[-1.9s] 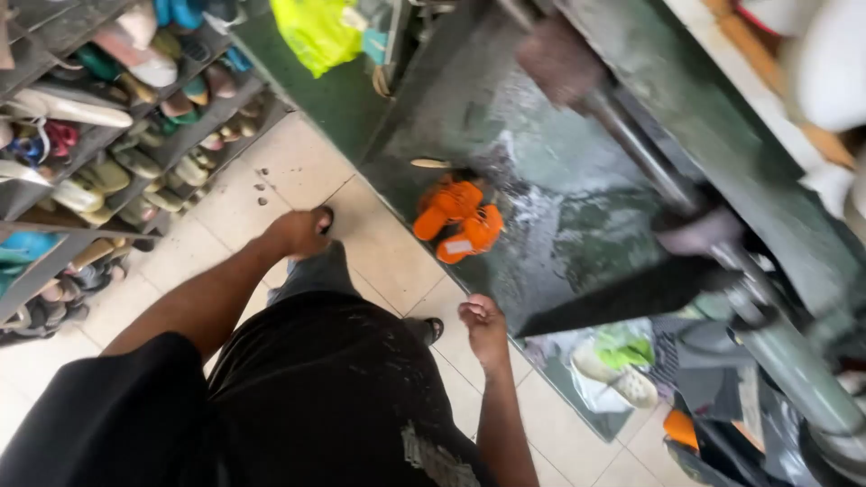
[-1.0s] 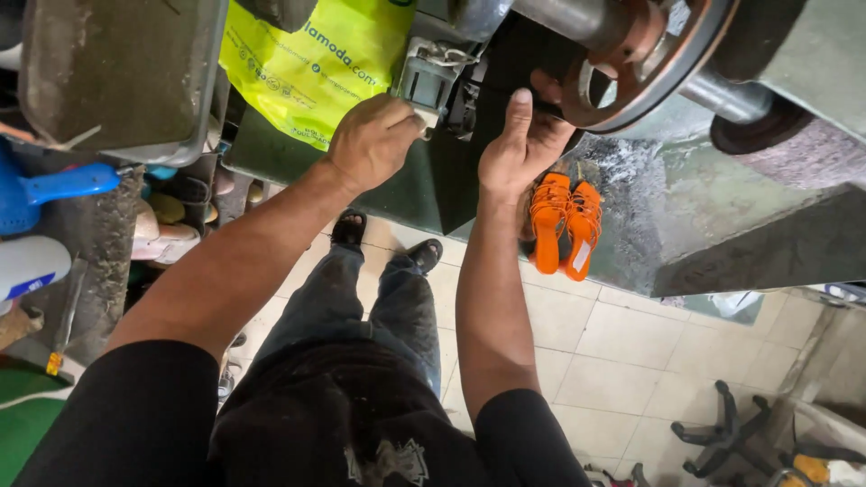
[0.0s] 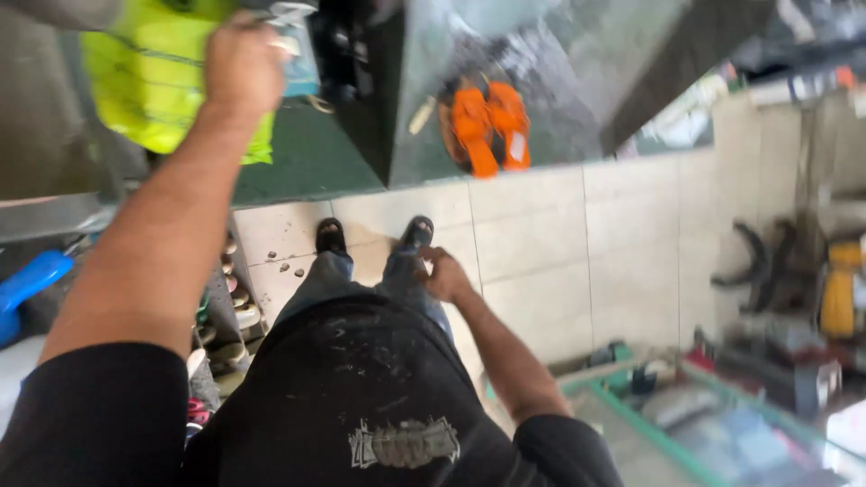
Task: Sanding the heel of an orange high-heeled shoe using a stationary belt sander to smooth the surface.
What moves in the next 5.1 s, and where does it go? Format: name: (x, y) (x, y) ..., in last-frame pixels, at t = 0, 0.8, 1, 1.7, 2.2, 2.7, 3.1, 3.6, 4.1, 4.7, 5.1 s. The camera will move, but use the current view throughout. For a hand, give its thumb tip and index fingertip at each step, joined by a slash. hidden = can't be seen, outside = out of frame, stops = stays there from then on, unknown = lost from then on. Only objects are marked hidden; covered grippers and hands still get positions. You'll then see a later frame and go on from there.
orange high-heeled sandal: (510, 126) (552, 117) (605, 138) (658, 87) (718, 22) (717, 7) (716, 9) (718, 4) (721, 4) (723, 4) (744, 3)
left hand: (275, 51)/(271, 52) (415, 230)/(408, 211) (570, 214)/(564, 185) (684, 111)/(664, 83) (755, 27)/(718, 10) (761, 12)/outside (763, 9)/outside outside (774, 2)/outside outside (797, 4)/outside
right hand: (419, 272)/(415, 255) (577, 143)/(574, 148) (630, 166)/(624, 152) (696, 102)/(683, 88) (771, 19)/(756, 8) (776, 5)/outside (773, 3)/outside outside (774, 0)/outside outside (797, 0)/outside

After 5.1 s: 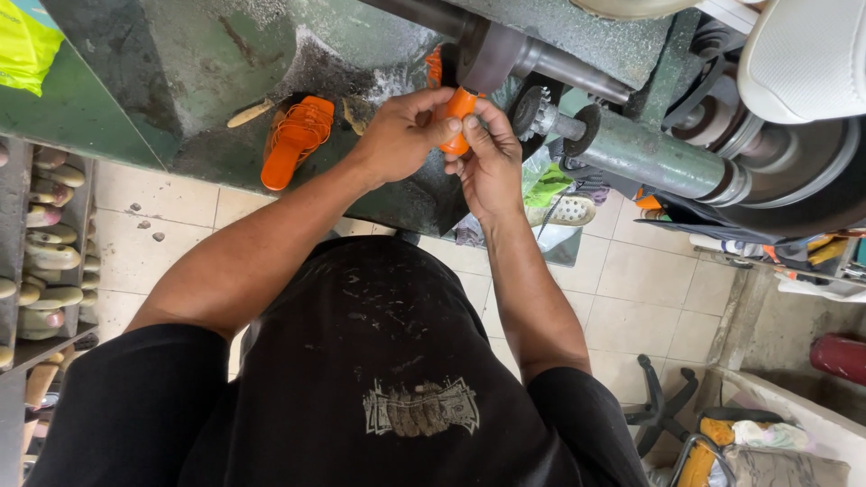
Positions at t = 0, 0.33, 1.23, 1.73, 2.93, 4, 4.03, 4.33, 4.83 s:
orange high-heeled sandal: (455, 108) (454, 109) (452, 102) (454, 110) (453, 108) (417, 145) (410, 152) (376, 176) (378, 184)
left hand: (457, 121)/(462, 93) (456, 123)/(462, 96) (458, 111)/(450, 86) (461, 126)/(454, 97) (463, 119)/(453, 89) (408, 182)/(418, 147) (402, 188)/(414, 154) (362, 213)/(383, 193) (368, 209)/(382, 173)
right hand: (469, 119)/(468, 102) (468, 122)/(467, 104) (467, 108)/(462, 96) (469, 124)/(469, 104) (471, 119)/(469, 101) (416, 168)/(428, 133) (411, 175)/(419, 136) (381, 205)/(371, 178) (406, 158)/(394, 155)

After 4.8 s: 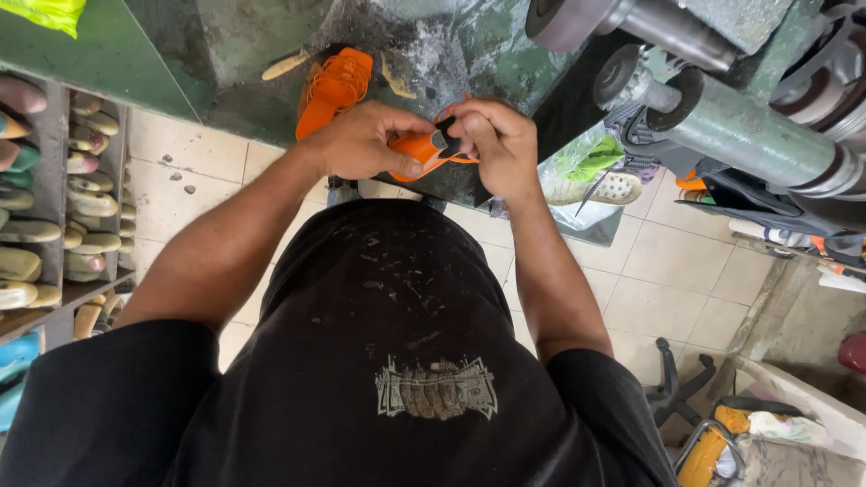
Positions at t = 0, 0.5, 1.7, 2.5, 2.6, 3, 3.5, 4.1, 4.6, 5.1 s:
orange high-heeled sandal: (436, 145) (489, 83) (544, 67) (533, 65) (533, 66) (526, 63) (524, 59) (455, 85) (436, 95) (447, 52)
left hand: (424, 171)/(440, 133) (472, 96)/(471, 79) (544, 78)/(542, 55) (532, 79)/(535, 50) (529, 80)/(534, 49) (534, 80)/(533, 52) (539, 85)/(529, 47) (420, 94)/(376, 56) (479, 124)/(412, 52) (507, 72)/(429, 18)
right hand: (470, 117)/(456, 114) (471, 125)/(491, 97) (521, 111)/(552, 76) (519, 115)/(547, 78) (521, 114)/(547, 75) (528, 108)/(543, 73) (537, 112)/(548, 73) (557, 104)/(538, 85) (543, 66)/(512, 71) (536, 64)/(530, 45)

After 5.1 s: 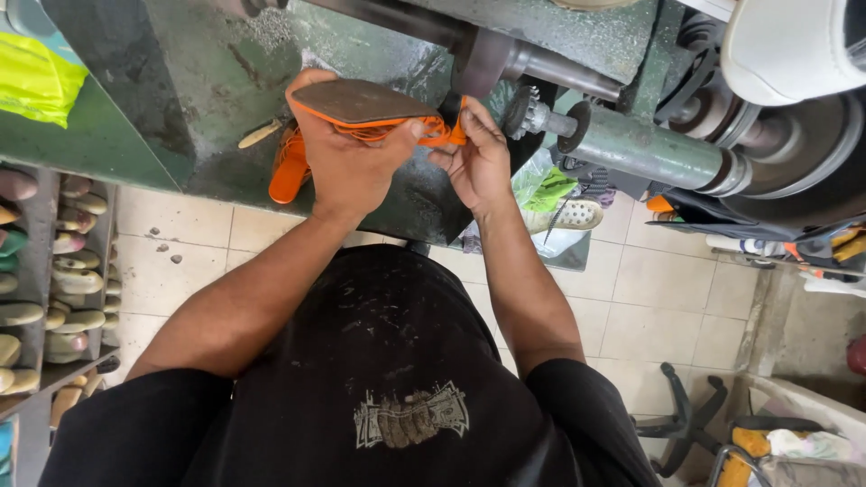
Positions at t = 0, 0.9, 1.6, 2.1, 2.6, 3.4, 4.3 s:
orange high-heeled sandal: (379, 114) (378, 110) (398, 113) (439, 117) (438, 105) (435, 104) (427, 99)
left hand: (419, 125)/(345, 88) (416, 121)/(343, 91) (381, 149)/(308, 104) (441, 151)/(434, 117) (438, 137)/(435, 102) (434, 133)/(438, 100) (425, 126)/(428, 95)
right hand: (466, 116)/(459, 101) (463, 112)/(457, 101) (458, 141)/(459, 126) (449, 144)/(460, 125) (445, 133)/(458, 110) (444, 133)/(453, 111) (433, 127)/(443, 104)

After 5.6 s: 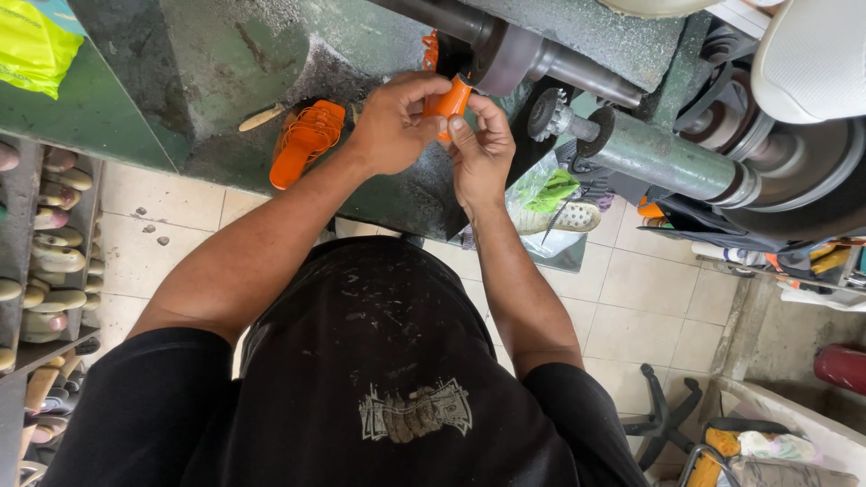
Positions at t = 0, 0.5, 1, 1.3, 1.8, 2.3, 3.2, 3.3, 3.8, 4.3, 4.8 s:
orange high-heeled sandal: (448, 92) (455, 96) (450, 98) (448, 94) (456, 96) (450, 97) (449, 94) (451, 94) (457, 100) (469, 258) (700, 264)
left hand: (442, 118)/(449, 87) (450, 122)/(459, 89) (445, 123)/(451, 89) (442, 117)/(450, 85) (451, 123)/(460, 90) (445, 121)/(452, 88) (443, 117)/(451, 85) (447, 119)/(453, 87) (454, 127)/(461, 95) (410, 284)/(448, 219) (665, 281)/(674, 242)
right hand: (454, 119)/(465, 98) (463, 122)/(472, 104) (457, 125)/(468, 103) (452, 120)/(464, 99) (463, 126)/(475, 105) (455, 123)/(467, 101) (456, 119)/(465, 99) (457, 120)/(467, 102) (465, 129)/(476, 108) (534, 260)/(529, 232) (771, 272)/(765, 265)

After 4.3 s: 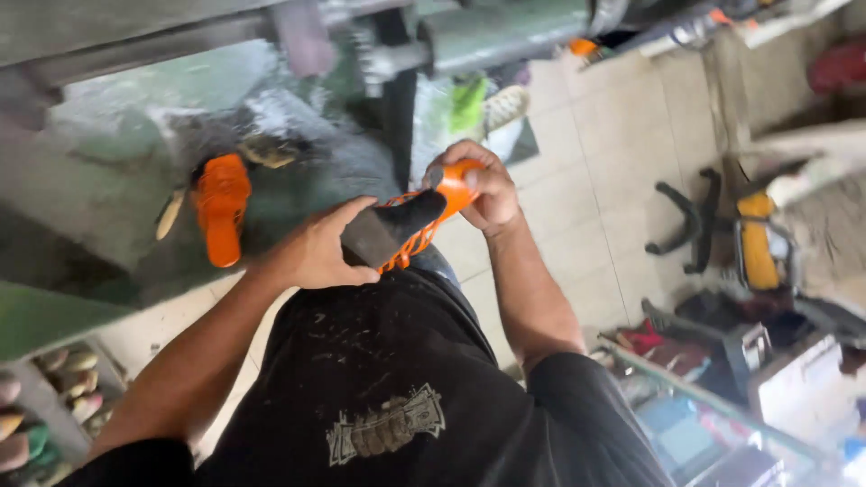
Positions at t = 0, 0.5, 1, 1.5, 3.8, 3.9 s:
orange high-heeled sandal: (410, 219) (623, 74) (637, 53) (637, 165) hidden hidden
left hand: (375, 278)/(371, 197) (598, 115)/(586, 70) (620, 95)/(599, 51) (586, 190)/(593, 153) (306, 269)/(304, 251) (260, 253)/(222, 233)
right hand: (465, 182)/(445, 160) (692, 34)/(684, 31) (691, 13)/(690, 14) (688, 177)/(707, 142) (627, 428)/(602, 434) (550, 399)/(564, 385)

